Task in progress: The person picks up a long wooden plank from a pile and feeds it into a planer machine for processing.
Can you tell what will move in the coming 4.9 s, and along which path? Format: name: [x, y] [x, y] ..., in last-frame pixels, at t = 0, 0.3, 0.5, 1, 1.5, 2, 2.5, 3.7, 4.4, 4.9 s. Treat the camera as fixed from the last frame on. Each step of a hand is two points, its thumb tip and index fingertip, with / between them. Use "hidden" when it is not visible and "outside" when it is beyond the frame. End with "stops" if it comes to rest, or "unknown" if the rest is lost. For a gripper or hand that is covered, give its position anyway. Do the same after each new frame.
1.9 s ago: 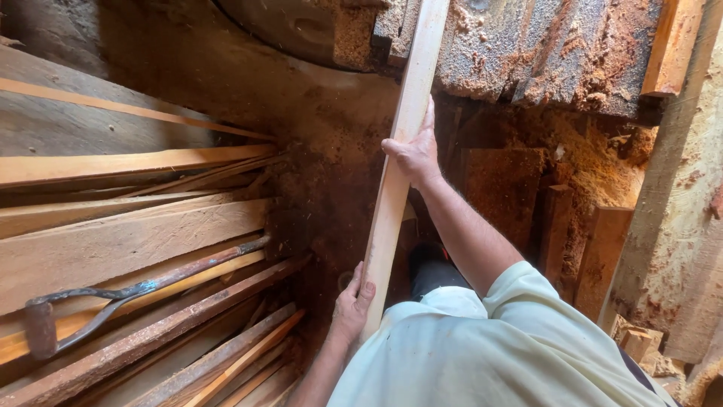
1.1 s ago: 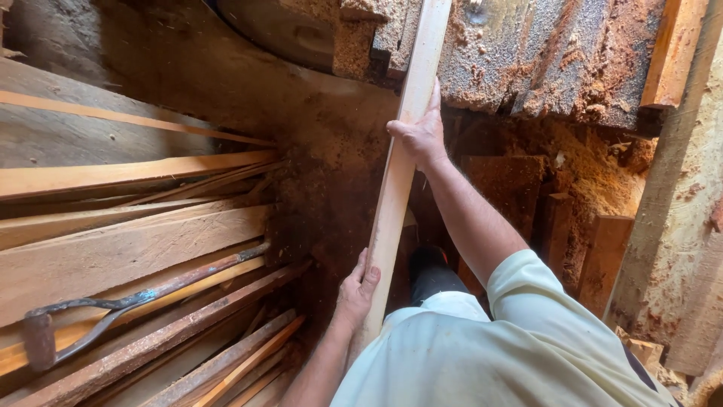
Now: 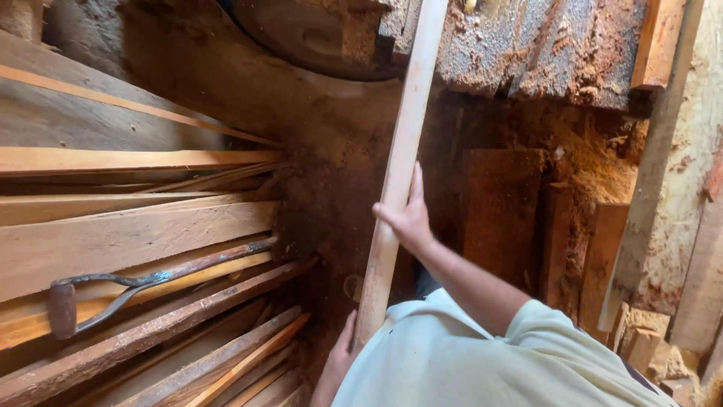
long pale wooden plank: [400, 170] [398, 176] [399, 179] [401, 169] [402, 165] [402, 158] [406, 149] [406, 141] [408, 131] [409, 123]
left hand: [366, 333]/[353, 305] [364, 328]/[357, 307] [366, 322]/[358, 302] [369, 303]/[362, 287] [374, 291]/[365, 275] [375, 281]/[366, 266] [377, 270]/[369, 254] [384, 240]/[373, 228] [386, 225]/[374, 213] [389, 214]/[378, 203]
right hand: [375, 201]/[421, 159] [373, 216]/[417, 173] [375, 210]/[418, 168] [379, 192]/[423, 149] [383, 180]/[426, 135] [384, 170]/[429, 125] [387, 156]/[431, 111] [389, 127]/[438, 76] [391, 111]/[441, 61] [392, 101]/[443, 49]

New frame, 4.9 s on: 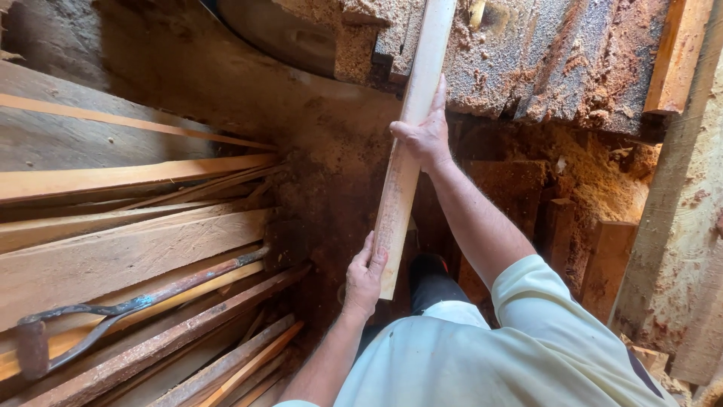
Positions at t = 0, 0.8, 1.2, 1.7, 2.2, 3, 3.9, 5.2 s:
long pale wooden plank: [408, 149] [410, 134] [413, 128] [402, 185] [407, 152] [414, 128] [417, 108] [424, 78]
left hand: [385, 249]/[374, 233] [387, 228]/[376, 215] [383, 244]/[368, 221] [382, 254]/[378, 224] [388, 233]/[383, 209] [392, 209]/[386, 186] [397, 184]/[391, 161] [404, 146]/[398, 125]
right hand: [390, 124]/[446, 70] [398, 102]/[450, 50] [398, 131]/[445, 90] [385, 276]/[408, 228] unknown

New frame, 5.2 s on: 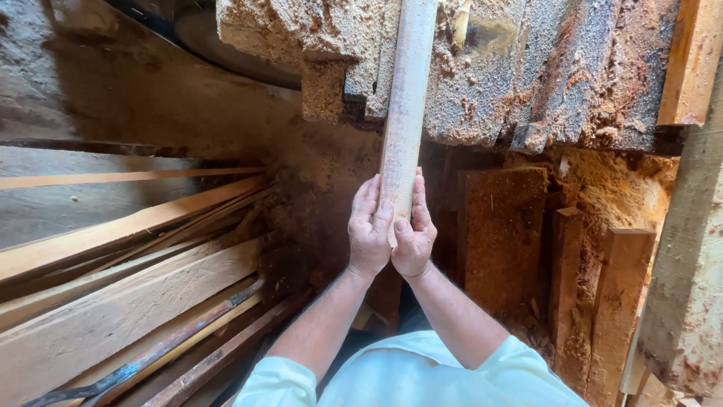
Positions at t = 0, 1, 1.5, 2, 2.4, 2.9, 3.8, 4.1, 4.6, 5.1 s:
long pale wooden plank: [404, 122] [407, 96] [406, 85] [409, 71] [412, 60] [414, 49] [412, 51] [412, 42] [415, 28] [418, 16]
left hand: [389, 202]/[380, 175] [391, 168]/[381, 143] [393, 152]/[382, 127] [389, 137]/[385, 122] [387, 123]/[382, 120] [393, 140]/[371, 109] [401, 147]/[396, 114] [402, 135]/[397, 104] [405, 114]/[399, 81] [405, 94]/[401, 62]

